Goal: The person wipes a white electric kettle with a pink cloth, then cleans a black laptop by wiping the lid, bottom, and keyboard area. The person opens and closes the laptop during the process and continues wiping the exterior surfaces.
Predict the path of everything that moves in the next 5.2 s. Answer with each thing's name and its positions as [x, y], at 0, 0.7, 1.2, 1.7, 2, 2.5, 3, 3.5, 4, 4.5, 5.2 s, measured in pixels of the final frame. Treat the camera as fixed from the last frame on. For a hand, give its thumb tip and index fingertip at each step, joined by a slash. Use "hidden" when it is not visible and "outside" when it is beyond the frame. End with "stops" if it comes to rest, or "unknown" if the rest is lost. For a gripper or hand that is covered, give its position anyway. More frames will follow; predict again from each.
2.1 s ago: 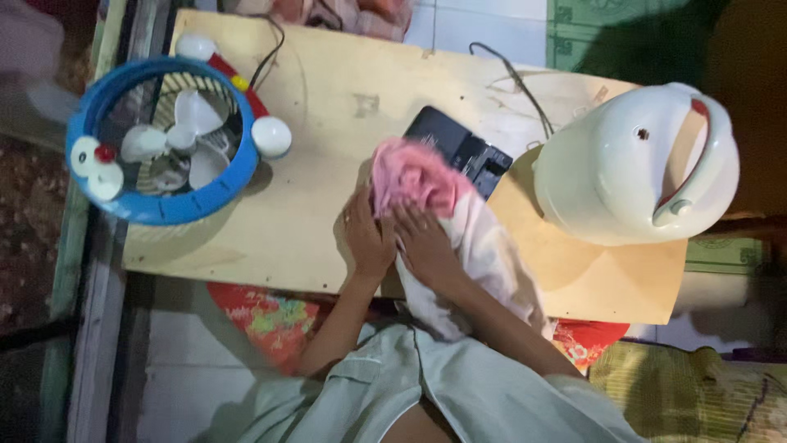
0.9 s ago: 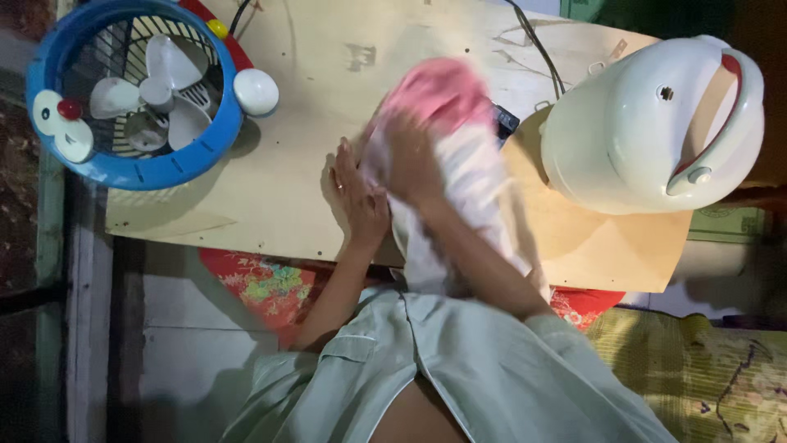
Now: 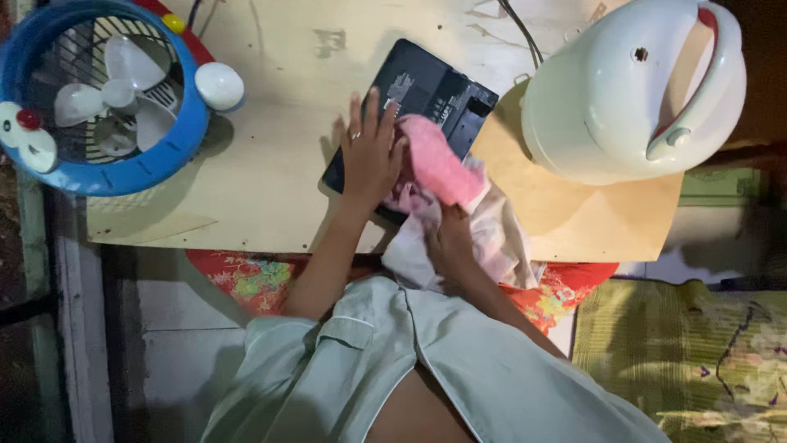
pink and white cloth: [453, 207] [454, 177] [458, 226] [480, 192] [472, 179] [473, 198] [482, 223] [483, 195] [475, 179] [476, 192] [468, 181]
left hand: [403, 141]/[390, 104] [414, 156]/[400, 103] [410, 137]/[399, 99] [412, 136]/[401, 95] stops
right hand: [429, 226]/[439, 197] [436, 179]/[449, 148] [471, 231]/[480, 222] [449, 169]/[451, 135] [470, 123]/[474, 101] [440, 168]/[452, 149] [433, 213]/[439, 184] [442, 160]/[458, 132] [469, 116]/[469, 102] [463, 137]/[470, 120] [464, 110]/[468, 96]

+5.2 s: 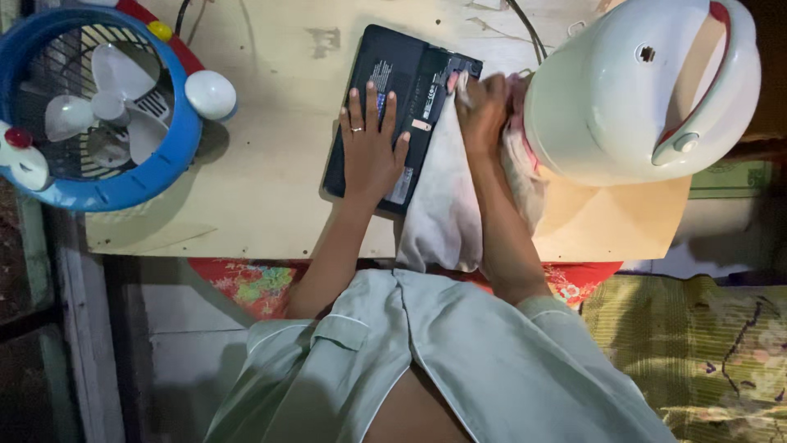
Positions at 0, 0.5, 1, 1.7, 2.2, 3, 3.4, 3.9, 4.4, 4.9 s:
pink and white cloth: [462, 178] [474, 207] [481, 225] [486, 233] [486, 225] [493, 260] [492, 254] [473, 212] [470, 223] [468, 219]
black Toshiba laptop: [401, 119] [400, 123] [396, 123] [401, 126] [401, 125] [397, 134] [394, 134] [348, 117] [351, 101] [374, 119]
left hand: [406, 134]/[390, 93] [405, 135]/[391, 95] [401, 134]/[386, 93] [406, 137]/[391, 94] [405, 137]/[390, 100] [413, 238]/[410, 207] [401, 226]/[388, 204] [321, 192]/[296, 187] [316, 159]/[290, 150] [353, 189]/[329, 198]
right hand: [456, 105]/[459, 90] [445, 145]/[452, 135] [430, 205]/[436, 197] [442, 204]/[441, 198] [449, 185]/[447, 172] [467, 232]/[468, 229] [489, 209]/[487, 203] [492, 146]/[491, 136] [494, 156]/[489, 155] [477, 158]/[487, 145]

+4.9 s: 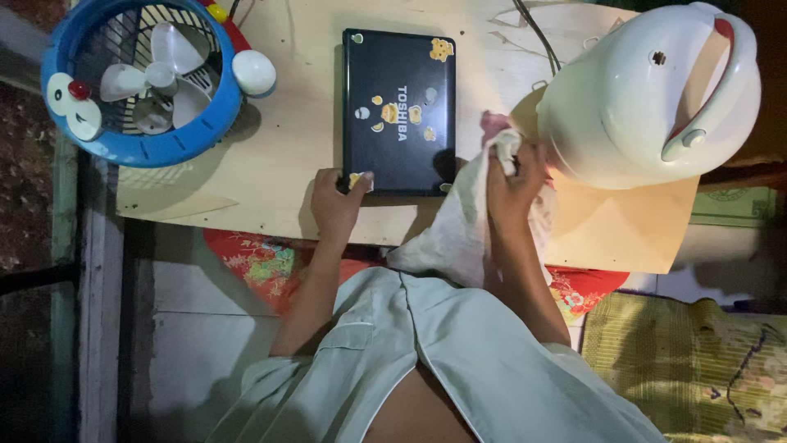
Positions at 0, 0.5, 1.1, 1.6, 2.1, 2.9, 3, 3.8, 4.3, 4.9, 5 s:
pink and white cloth: [480, 212] [457, 204] [438, 149] [417, 128] [421, 159] [433, 130] [435, 130] [488, 244] [485, 232] [475, 225] [470, 220]
black Toshiba laptop: [398, 113] [391, 117] [373, 112] [347, 82] [391, 68] [375, 100] [374, 98] [394, 123] [391, 124] [393, 117] [395, 110]
left hand: [372, 177]/[348, 184] [375, 134]/[336, 100] [352, 123]/[334, 96] [343, 116]/[335, 107] [334, 128]/[341, 116] [371, 133]/[333, 109] [371, 131]/[332, 107] [451, 176]/[432, 124] [453, 178]/[425, 116] [456, 174]/[410, 96] [448, 171]/[400, 90]
right hand: [493, 154]/[503, 142] [395, 209]/[390, 173] [387, 119]/[381, 92] [360, 62]/[365, 25] [366, 138]/[356, 103] [410, 79]/[417, 41] [420, 69]/[429, 36] [483, 233]/[486, 214] [471, 197]/[475, 178] [457, 177]/[466, 154] [444, 175]/[464, 146]

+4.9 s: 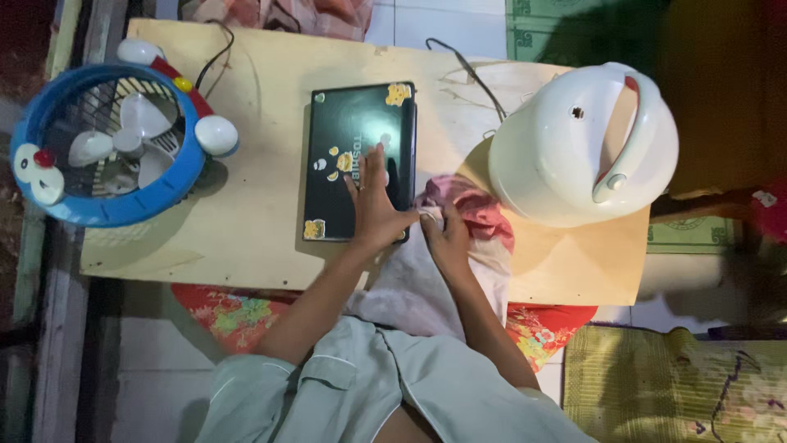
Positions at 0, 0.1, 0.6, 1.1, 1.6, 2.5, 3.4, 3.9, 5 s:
pink and white cloth: [443, 261] [438, 257] [418, 255] [417, 262] [429, 273] [427, 239] [411, 202] [403, 246] [422, 215]
black Toshiba laptop: [360, 162] [361, 156] [360, 150] [312, 158] [346, 157] [360, 160] [344, 150] [358, 148] [349, 150]
left hand: [421, 214]/[375, 145] [413, 211]/[365, 139] [359, 200]/[312, 120] [208, 192]/[214, 127] [264, 173]/[275, 98] [317, 189]/[316, 196] [316, 188]/[319, 199] [306, 192]/[300, 192] [308, 184]/[304, 187]
right hand: [423, 216]/[431, 195] [412, 214]/[429, 188] [403, 200]/[418, 183] [404, 203]/[416, 186] [436, 246]/[443, 227] [393, 229]/[386, 195] [375, 155]/[378, 118] [342, 252]/[340, 205] [424, 170]/[446, 142]

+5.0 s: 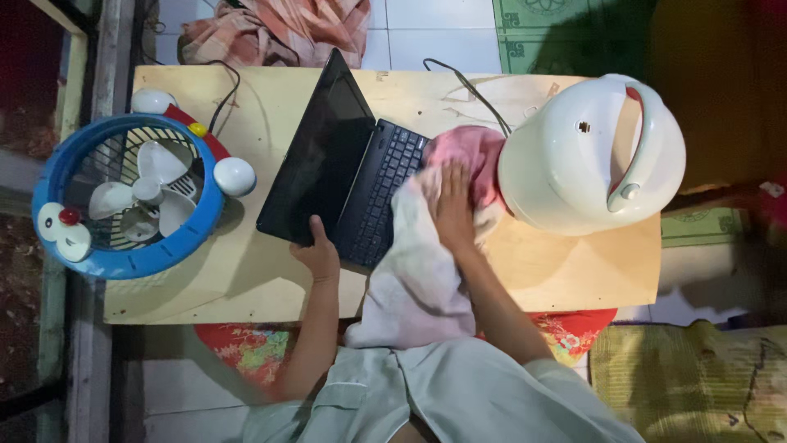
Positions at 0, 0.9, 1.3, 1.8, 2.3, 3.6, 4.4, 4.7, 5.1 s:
pink and white cloth: [430, 236] [436, 271] [439, 279] [411, 249] [412, 279] [448, 266] stops
black Toshiba laptop: [352, 178] [362, 177] [362, 171] [362, 171] [365, 166] [372, 183] stops
left hand: [315, 217]/[310, 219] [318, 216]/[313, 215] [318, 215]/[317, 215] [321, 217]/[315, 220] [321, 216]/[312, 218] [362, 245]/[322, 221] [364, 244]/[330, 222] stops
right hand: [428, 192]/[447, 162] [420, 270]/[420, 240] [445, 246]/[448, 232] [372, 231]/[356, 200] [362, 280]/[354, 242] [432, 223]/[440, 199] [426, 238]/[428, 212] [428, 238]/[428, 212] [427, 249]/[426, 222]

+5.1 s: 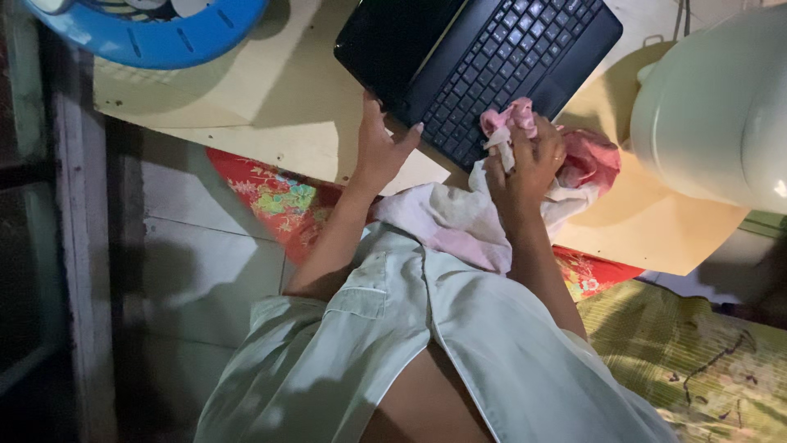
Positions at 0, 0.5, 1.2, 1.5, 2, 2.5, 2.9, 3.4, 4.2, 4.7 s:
pink and white cloth: [507, 191] [488, 187] [516, 159] [519, 190] [513, 191] [508, 181] [508, 186] [505, 183] [508, 216] [529, 171]
black Toshiba laptop: [462, 49] [460, 53] [460, 37] [474, 42] [472, 43] [471, 40] [461, 51] [461, 67] stops
left hand: [420, 126]/[385, 78] [415, 120]/[382, 84] [361, 24]/[357, 16] [376, 25]/outside [374, 67]/[351, 32] [368, 59]/[347, 31] [364, 64]/[345, 35] [493, 132]/[491, 99] [457, 191]/[457, 183] [354, 123]/[345, 96]
right hand: [492, 159]/[510, 125] [449, 163]/[444, 136] [542, 85]/[571, 52] [534, 146]/[568, 120] [497, 146]/[522, 122] [479, 128]/[505, 94] [495, 134]/[513, 117] [564, 130]/[536, 114] [529, 195]/[531, 191] [490, 139]/[508, 93]

